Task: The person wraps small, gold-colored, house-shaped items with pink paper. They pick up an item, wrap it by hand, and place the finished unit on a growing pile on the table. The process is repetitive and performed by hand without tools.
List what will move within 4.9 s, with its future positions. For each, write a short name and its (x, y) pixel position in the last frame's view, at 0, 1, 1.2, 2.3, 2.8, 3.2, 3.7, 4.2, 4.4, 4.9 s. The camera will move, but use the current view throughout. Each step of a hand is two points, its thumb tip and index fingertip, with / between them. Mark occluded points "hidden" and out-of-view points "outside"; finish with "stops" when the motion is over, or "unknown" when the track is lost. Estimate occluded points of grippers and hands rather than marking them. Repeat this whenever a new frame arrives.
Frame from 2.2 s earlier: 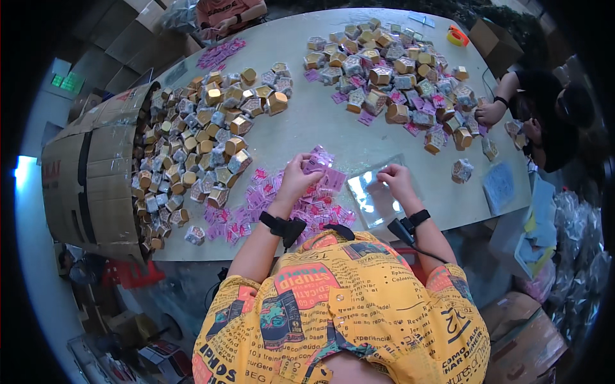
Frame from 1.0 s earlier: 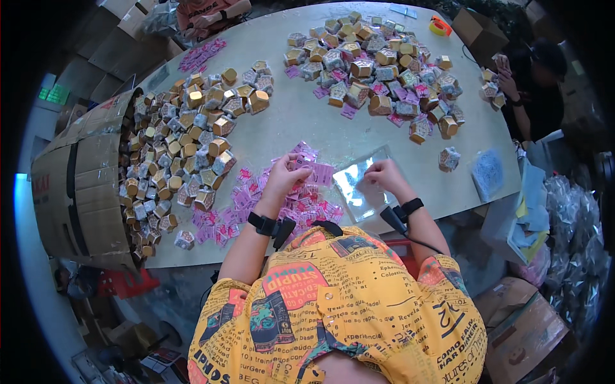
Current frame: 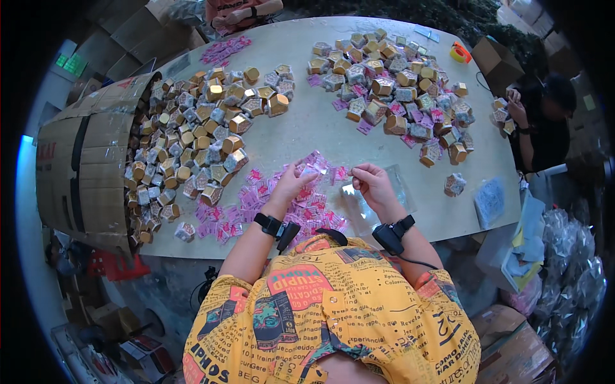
gold house-shaped ornament: (278, 104) (278, 104) (278, 104) (283, 99) (263, 117) (252, 135) (283, 114) (287, 131) (287, 134) (291, 135)
pink paper tag: (308, 168) (325, 182) (329, 182) hidden hidden hidden hidden hidden hidden hidden
left hand: (312, 175)/(303, 162) (325, 187)/(325, 182) (327, 188)/(329, 181) (281, 109)/(281, 96) (268, 126)/(269, 123) (263, 141)/(257, 132) (270, 117)/(275, 117) (271, 120)/(288, 114) (271, 123)/(288, 117) (275, 122)/(291, 118)
right hand: (355, 170)/(354, 170) (339, 178)/(334, 178) (332, 183)/(330, 187) (331, 168)/(334, 165) (330, 170)/(334, 168) (333, 180)/(336, 178) (350, 166)/(349, 164) (326, 127)/(327, 124) (323, 131)/(324, 128) (317, 137)/(318, 132)

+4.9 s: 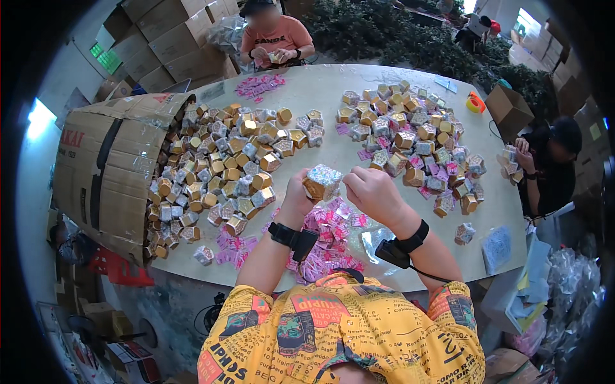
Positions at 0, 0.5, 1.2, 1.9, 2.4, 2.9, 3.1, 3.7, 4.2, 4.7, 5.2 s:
gold house-shaped ornament: (323, 181) (324, 185) (332, 184) (333, 183) (336, 186) (334, 195) (343, 202) (418, 160) hidden hidden hidden
pink paper tag: hidden hidden hidden hidden hidden (363, 217) (367, 218) (431, 176) hidden hidden hidden
left hand: (309, 167)/(324, 165) (311, 168)/(320, 168) (313, 166)/(325, 168) (313, 166)/(324, 166) (319, 170)/(327, 170) (322, 180)/(327, 178) (329, 187)/(335, 187) (336, 208)/(334, 200) (354, 223)/(358, 218) (349, 222)/(352, 206) (351, 230)/(352, 212)
right hand: (348, 187)/(350, 183) (354, 193)/(355, 191) (359, 195)/(363, 193) (359, 192)/(362, 191) (357, 195)/(361, 192) (359, 203)/(358, 202) (359, 209)/(360, 210) (427, 176)/(427, 175) (400, 250)/(397, 250) (398, 257)/(396, 257) (394, 256)/(395, 257)

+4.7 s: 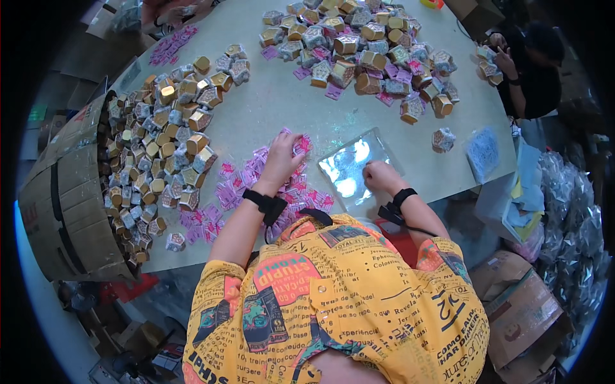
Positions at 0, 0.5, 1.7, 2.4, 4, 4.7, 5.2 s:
gold house-shaped ornament: (204, 159) (204, 159) (204, 159) (204, 159) (199, 144) (225, 143) (240, 144)
pink paper tag: (301, 146) (299, 155) hidden hidden (327, 152) hidden hidden
left hand: (301, 155)/(300, 135) (304, 165)/(301, 144) (320, 158)/(318, 156) (305, 156)/(302, 153) (228, 143)/(223, 138) (214, 140)/(222, 133) (224, 143)/(232, 135)
right hand: (370, 177)/(369, 177) (367, 177)/(368, 177) (335, 153)/(331, 150) (318, 144)/(312, 143) (314, 156)/(312, 156) (254, 146)/(251, 142) (261, 146)/(265, 145)

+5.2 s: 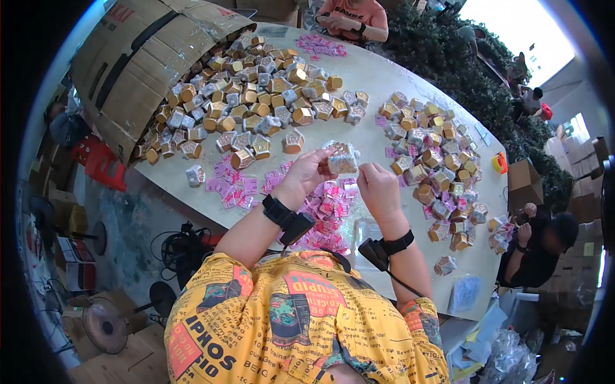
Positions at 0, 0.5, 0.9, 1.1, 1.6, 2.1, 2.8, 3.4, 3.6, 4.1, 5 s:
gold house-shaped ornament: (340, 159) (341, 163) (342, 178) (345, 187) (359, 191) (427, 228) stops
pink paper tag: hidden hidden (357, 208) (359, 214) (355, 218) (381, 220) (411, 221) stops
pink paper tag: hidden hidden hidden hidden hidden hidden (342, 185) (337, 197) (339, 199) (325, 200) (339, 218)
left hand: (329, 148)/(335, 149) (335, 154)/(331, 149) (334, 165)/(335, 166) (337, 174)/(340, 176) (356, 179)/(355, 186) (346, 192)/(351, 189) (346, 196)/(345, 181) (344, 209)/(342, 193) (344, 210)/(342, 194) (330, 210)/(327, 195) (348, 229)/(344, 213)
right hand: (361, 173)/(365, 175) (362, 176)/(365, 179) (361, 194)/(362, 198) (353, 203)/(358, 207) (370, 199)/(372, 205) (396, 235)/(395, 230) (380, 237)/(380, 238) (383, 243)/(380, 241) (380, 232)/(378, 231) (359, 209)/(357, 206) (393, 218)/(394, 217)

